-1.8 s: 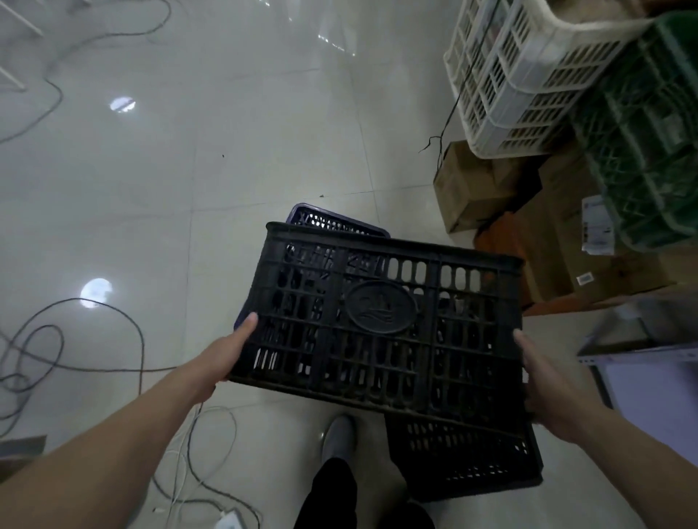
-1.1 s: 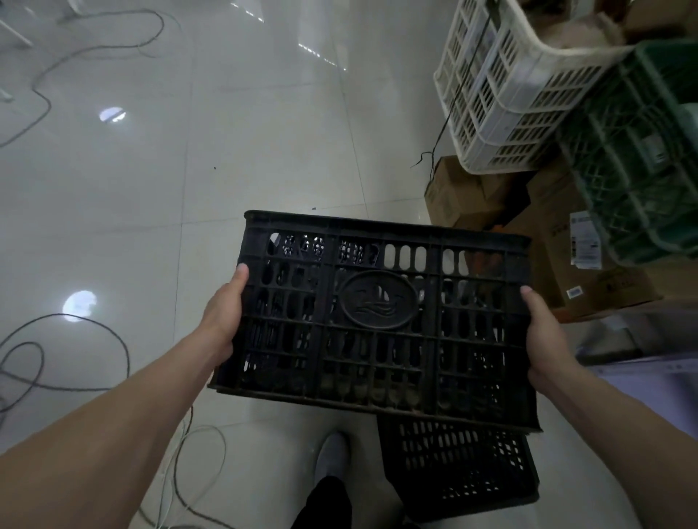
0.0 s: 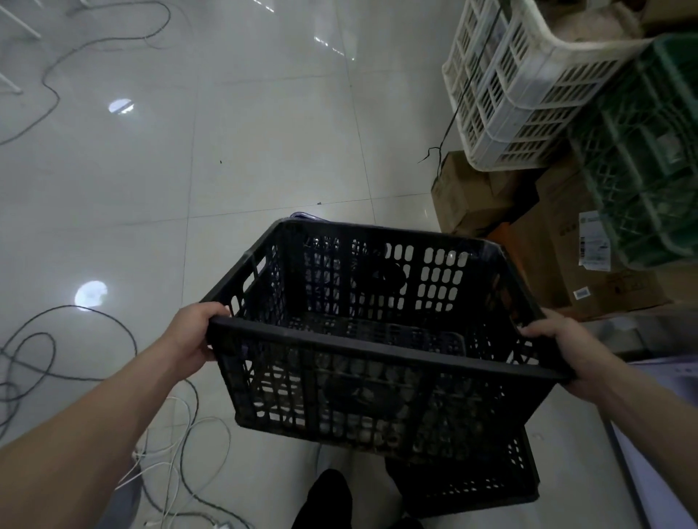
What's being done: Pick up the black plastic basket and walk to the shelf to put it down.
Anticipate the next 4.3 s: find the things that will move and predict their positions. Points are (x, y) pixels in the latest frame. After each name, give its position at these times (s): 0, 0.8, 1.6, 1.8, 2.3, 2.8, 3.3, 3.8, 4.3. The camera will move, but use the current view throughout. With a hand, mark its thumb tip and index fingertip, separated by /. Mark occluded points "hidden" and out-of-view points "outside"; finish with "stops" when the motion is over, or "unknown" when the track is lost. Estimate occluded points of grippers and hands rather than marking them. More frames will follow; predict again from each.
black plastic basket with oval logo: (384, 338) (384, 365) (498, 472) outside hidden hidden hidden hidden hidden
left hand: (228, 316)/(227, 316) (271, 344)/(274, 337) (331, 337)/(327, 326) (433, 430)/(402, 383) outside unknown
right hand: (520, 334)/(507, 320) (486, 355)/(505, 351) outside outside unknown

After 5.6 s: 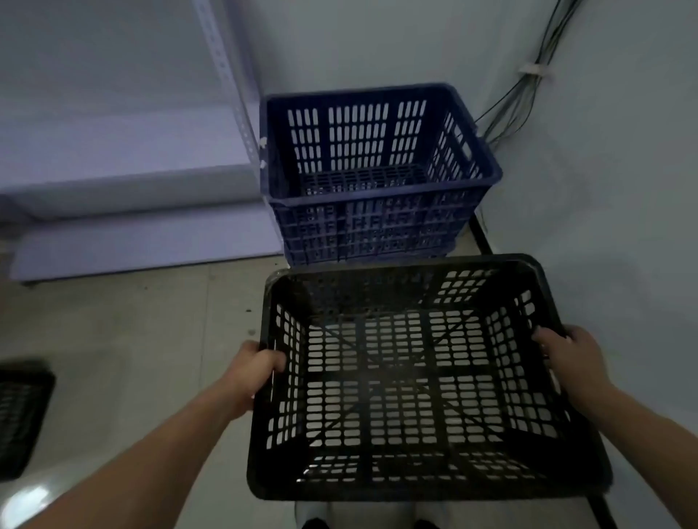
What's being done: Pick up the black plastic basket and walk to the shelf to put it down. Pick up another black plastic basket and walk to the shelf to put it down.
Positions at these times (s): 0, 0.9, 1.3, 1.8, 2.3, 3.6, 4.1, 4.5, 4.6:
black plastic basket with oval logo: (414, 380) (388, 366) (385, 366) (383, 363) (376, 365) hidden hidden hidden hidden
left hand: (281, 367)/(274, 351) (320, 370)/(312, 363) (326, 373)/(315, 366) (329, 369)/(312, 356) (281, 389)/(250, 360) outside outside outside outside
right hand: (534, 335)/(543, 341) (444, 338)/(452, 335) (438, 349)/(448, 338) (427, 346)/(442, 335) (384, 350)/(395, 300) outside outside outside outside

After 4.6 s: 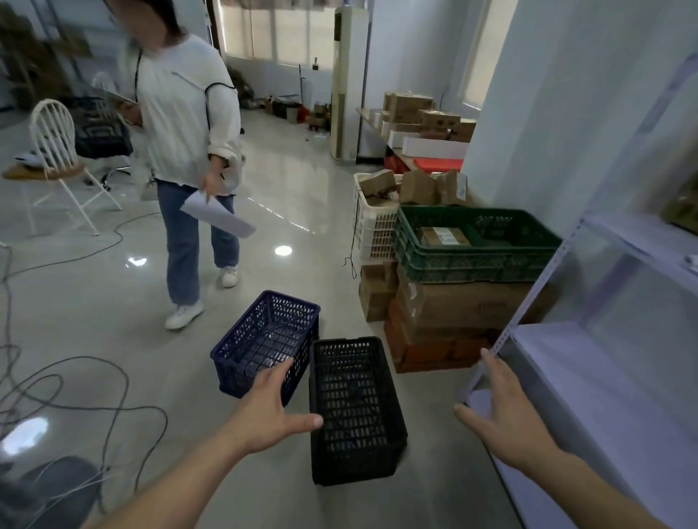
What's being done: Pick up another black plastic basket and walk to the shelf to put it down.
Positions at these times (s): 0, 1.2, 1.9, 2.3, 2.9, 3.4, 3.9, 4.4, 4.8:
black plastic basket with gray rim: (356, 408) (356, 408) (356, 408) (356, 413) (358, 370) (357, 363) (353, 382) (349, 397) (337, 411)
left hand: (325, 422)/(291, 353) (347, 290)/(312, 282) (334, 354)/(308, 349) (330, 373)/(317, 370) (319, 331)/(312, 349) (305, 331)/(316, 346) (315, 360)/(315, 368) (308, 369)/(302, 367) (340, 347)/(330, 363)
right hand: (451, 402)/(485, 347) (393, 289)/(404, 264) (370, 352)/(379, 338) (370, 365)/(380, 364) (400, 336)/(387, 344) (404, 347)/(388, 359) (392, 352)/(379, 363) (374, 354)/(380, 345) (361, 373)/(372, 369)

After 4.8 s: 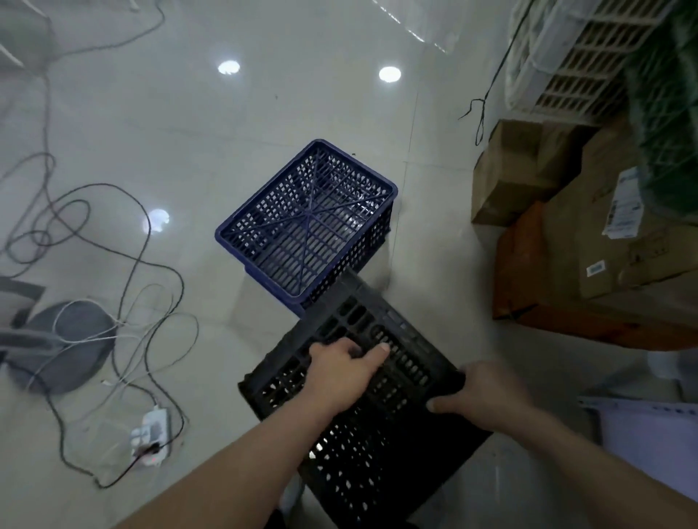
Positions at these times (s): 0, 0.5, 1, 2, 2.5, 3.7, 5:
black plastic basket with gray rim: (369, 401) (309, 456) (291, 441) (312, 427) (325, 429) hidden hidden
left hand: (391, 344)/(365, 355) (291, 444)/(273, 431) (188, 448)/(192, 446) (212, 437)/(221, 416) (219, 429)/(221, 406) unknown
right hand: (425, 407)/(453, 401) (271, 515)/outside (366, 443)/(392, 425) (403, 416)/(419, 418) (416, 411)/(427, 414) unknown

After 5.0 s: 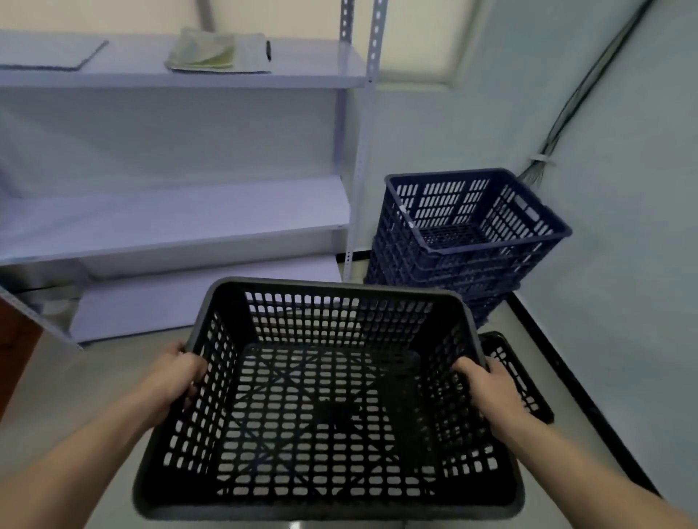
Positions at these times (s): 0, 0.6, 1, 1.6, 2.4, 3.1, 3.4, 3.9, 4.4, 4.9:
black plastic basket with gray rim: (333, 401) (502, 388) (547, 377) (537, 359) (516, 358) stops
left hand: (196, 377)/(203, 358) (389, 375)/(374, 361) (440, 375)/(429, 362) (475, 368)/(448, 364) (466, 373)/(445, 367) (463, 377)/(444, 367) (462, 373)/(444, 364) (464, 371)/(441, 362) (467, 370)/(450, 362) (472, 368)/(449, 361)
right hand: (451, 362)/(463, 362) (588, 355)/(590, 359) (624, 337)/(626, 343) (583, 325)/(583, 326) (558, 334)/(555, 326) (562, 344)/(559, 330) (560, 341)/(558, 328) (560, 335)/(557, 325) (566, 335)/(562, 328) (561, 341)/(565, 330)

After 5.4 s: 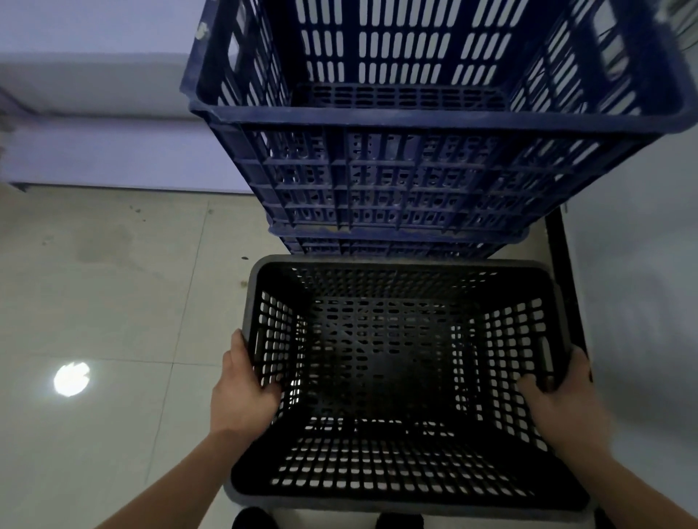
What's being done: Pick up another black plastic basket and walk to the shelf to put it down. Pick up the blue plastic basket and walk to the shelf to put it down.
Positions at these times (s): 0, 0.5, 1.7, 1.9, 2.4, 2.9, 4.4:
black plastic basket with gray rim: (406, 382) (408, 381) (405, 379) (407, 380) (409, 391) (409, 402) outside
left hand: (279, 385)/(255, 335) (273, 382)/(235, 326) (262, 368)/(238, 308) (268, 371)/(239, 312) (266, 384)/(239, 321) (264, 397)/(234, 335) outside
right hand: (519, 378)/(558, 355) (513, 377)/(556, 353) (516, 384)/(570, 331) (516, 383)/(571, 329) (523, 399)/(575, 346) (521, 399)/(569, 341) outside

